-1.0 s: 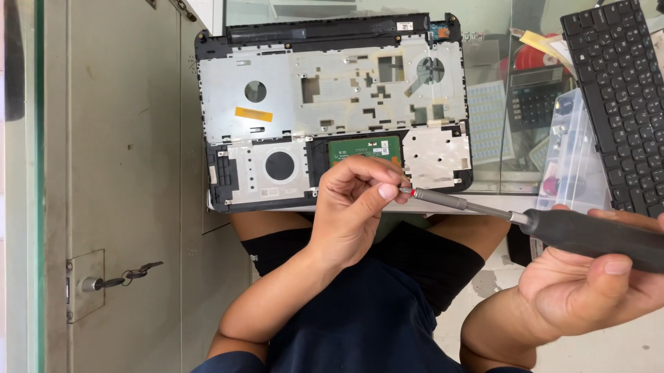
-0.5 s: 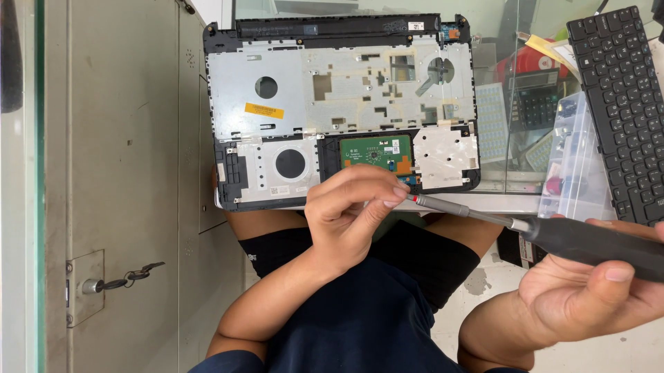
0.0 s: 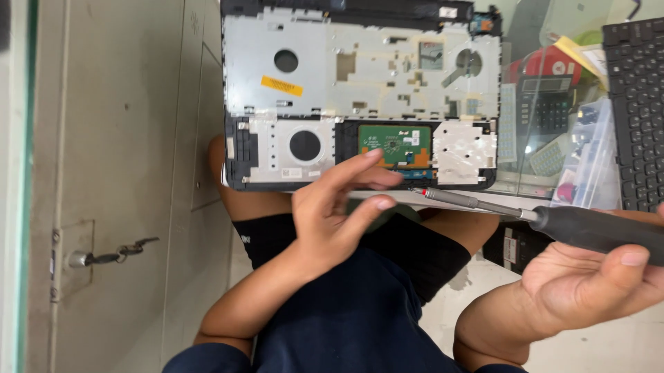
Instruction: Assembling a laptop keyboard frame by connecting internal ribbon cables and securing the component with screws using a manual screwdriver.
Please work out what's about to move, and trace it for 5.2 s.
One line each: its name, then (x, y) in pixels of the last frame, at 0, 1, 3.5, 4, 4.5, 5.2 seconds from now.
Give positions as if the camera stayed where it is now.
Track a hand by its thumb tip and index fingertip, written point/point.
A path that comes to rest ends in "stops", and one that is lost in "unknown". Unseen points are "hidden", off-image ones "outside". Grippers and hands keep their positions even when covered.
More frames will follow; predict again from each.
black-handled screwdriver: (573, 225) (481, 183) (418, 163) (418, 163) (467, 158) (543, 193)
left hand: (388, 198)/(373, 158) (317, 189)/(328, 183) (388, 192)/(411, 131) (405, 190)/(408, 149) (384, 200)/(385, 147) (413, 171)/(420, 165)
right hand: (635, 253)/(645, 214) (486, 184)/(513, 164) unknown

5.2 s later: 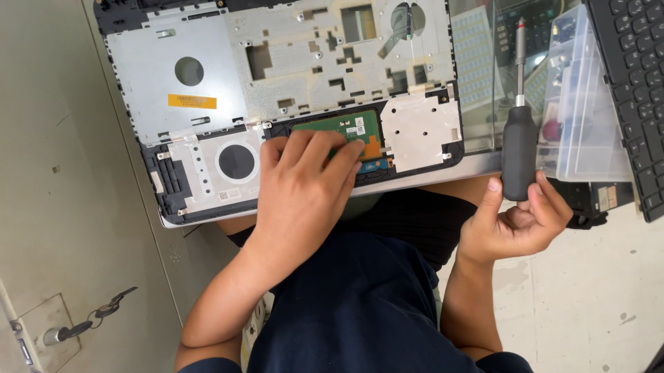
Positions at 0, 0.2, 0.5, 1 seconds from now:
black-handled screwdriver: (520, 133) (517, 120) (513, 113) (513, 113)
left hand: (353, 156)/(357, 148) (353, 156)/(361, 160) (349, 150)/(358, 145) (337, 139)/(348, 116)
right hand: (499, 181)/(535, 191) (499, 168)/(527, 168) (394, 144)/(389, 141) (367, 142)/(363, 137)

